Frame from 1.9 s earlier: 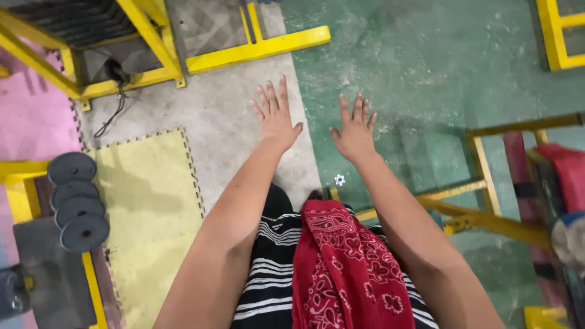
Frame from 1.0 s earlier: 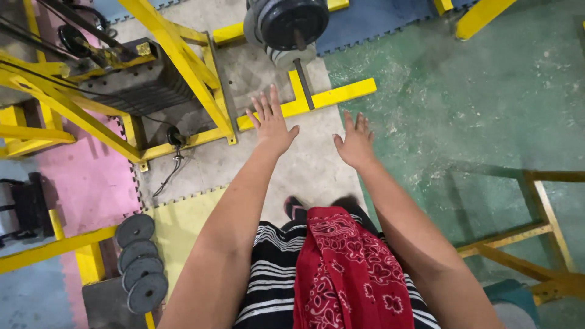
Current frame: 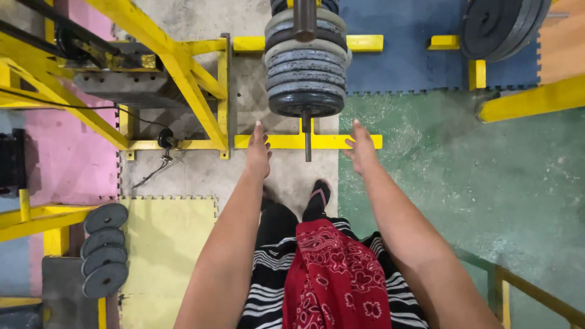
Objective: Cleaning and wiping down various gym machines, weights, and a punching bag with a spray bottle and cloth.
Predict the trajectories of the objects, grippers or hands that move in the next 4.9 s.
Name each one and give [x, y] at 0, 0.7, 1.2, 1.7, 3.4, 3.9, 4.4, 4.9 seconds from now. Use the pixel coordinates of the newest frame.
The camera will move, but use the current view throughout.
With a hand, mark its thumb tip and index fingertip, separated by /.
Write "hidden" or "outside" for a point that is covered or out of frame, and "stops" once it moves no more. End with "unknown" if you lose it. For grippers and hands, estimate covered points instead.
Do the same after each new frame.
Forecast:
black weight plate: [306, 103] [320, 131] [328, 144] [319, 151] [337, 107] [329, 9] outside outside
left hand: [258, 125]/[261, 129] [269, 128]/[284, 125] [283, 147]/[283, 142] [290, 160]/[295, 148] [317, 95]/[288, 38] unknown
right hand: [356, 123]/[358, 126] [366, 125]/[353, 117] [370, 146]/[356, 142] [347, 164]/[344, 146] [405, 107]/[446, 70] [401, 12]/outside [429, 4]/outside [424, 4]/outside

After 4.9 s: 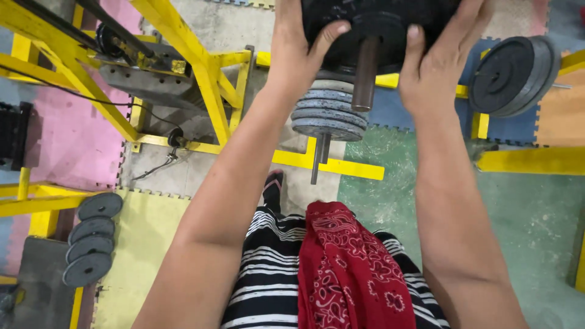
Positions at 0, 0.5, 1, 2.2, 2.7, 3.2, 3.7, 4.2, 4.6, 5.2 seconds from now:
black weight plate: [375, 26] [373, 24] [390, 45] hidden hidden hidden hidden hidden hidden hidden
left hand: [344, 24]/outside [343, 20]/outside [353, 127]/[316, 79] [321, 272]/[342, 229] outside/[364, 318] outside outside outside outside outside
right hand: [420, 47]/[475, 1] [421, 39]/outside [375, 113]/[420, 81] [326, 266]/[352, 256] outside outside outside outside outside outside

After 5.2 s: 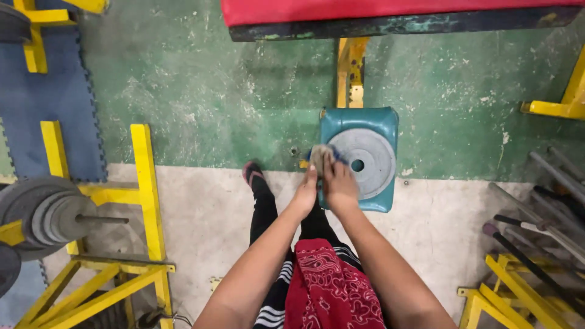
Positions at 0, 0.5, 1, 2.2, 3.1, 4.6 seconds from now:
light gray weight plate: [359, 164] [359, 164] [359, 164] [321, 163] [315, 249] [309, 224]
beige and blue cloth: [324, 158] [350, 130] [379, 147] [341, 162] [345, 243] [311, 196]
left hand: [312, 169]/[312, 163] [315, 170]/[305, 160] [303, 166]/[299, 160] [310, 165]/[281, 157] [301, 232]/[308, 223] [279, 220]/[302, 204]
right hand: [332, 175]/[334, 159] [356, 146]/[355, 124] [385, 159]/[385, 148] [341, 172]/[357, 148] [343, 203]/[334, 200] [329, 204]/[305, 181]

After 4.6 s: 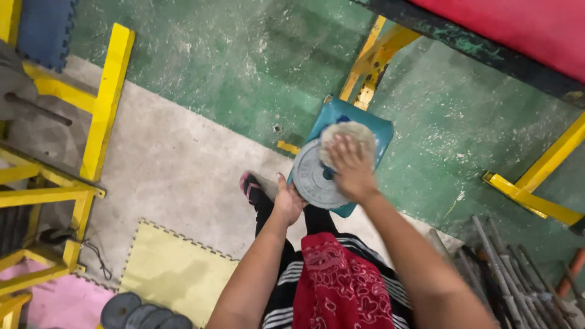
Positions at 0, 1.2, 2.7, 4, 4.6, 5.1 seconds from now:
light gray weight plate: [325, 174] [281, 239] [44, 161] outside outside outside
beige and blue cloth: [347, 144] [306, 248] [69, 125] outside outside outside
left hand: [279, 173]/[305, 171] [264, 269]/[254, 258] outside outside outside outside
right hand: [338, 177]/[328, 145] [306, 225]/[301, 216] [21, 116]/[33, 108] outside unknown

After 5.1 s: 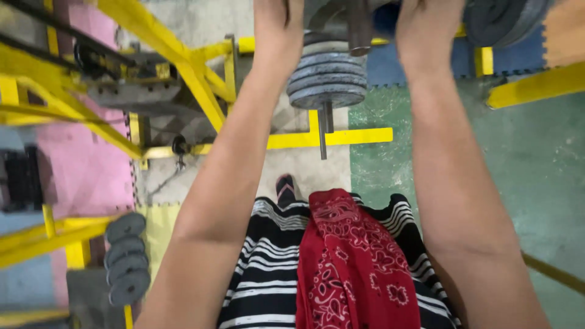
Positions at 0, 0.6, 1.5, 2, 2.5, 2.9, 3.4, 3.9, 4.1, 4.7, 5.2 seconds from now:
light gray weight plate: [343, 9] [262, 52] stops
beige and blue cloth: [386, 20] [389, 191] outside outside outside outside outside outside outside outside outside
left hand: outside [379, 195]/[373, 170] [438, 309]/[452, 301] outside outside outside outside outside outside outside outside
right hand: outside [430, 187]/[402, 177] outside outside outside outside outside outside outside outside outside

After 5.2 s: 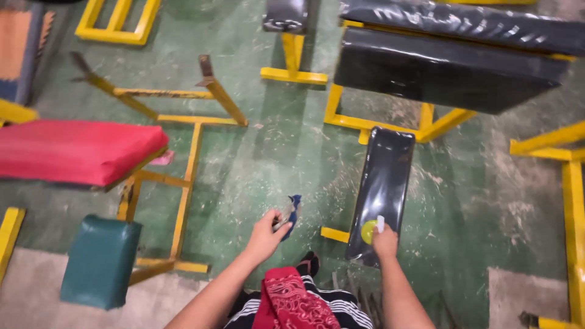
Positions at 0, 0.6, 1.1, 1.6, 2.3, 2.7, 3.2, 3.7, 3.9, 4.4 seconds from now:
beige and blue cloth: [290, 216] [263, 208] [126, 227] [104, 203] [167, 119] [198, 113] [194, 89] [184, 93] [182, 90] [121, 72]
yellow spray bottle with white nozzle: [373, 230] [217, 325] outside outside outside outside outside outside outside outside
left hand: [288, 226]/[278, 221] [258, 240]/[269, 217] [166, 234]/[155, 207] [117, 213]/[90, 187] [118, 136]/[79, 109] [115, 126]/[83, 116] [118, 128]/[121, 118] [116, 119]/[121, 111] [114, 116]/[118, 113] [129, 120]/[123, 110]
right hand: [377, 226]/[383, 225] [278, 221]/[279, 210] [143, 221]/[159, 203] [101, 201]/[93, 195] [170, 113]/[170, 117] [198, 86]/[192, 95] [196, 75]/[196, 77] [193, 115]/[180, 89] [192, 112]/[174, 85] [133, 98]/[109, 85]

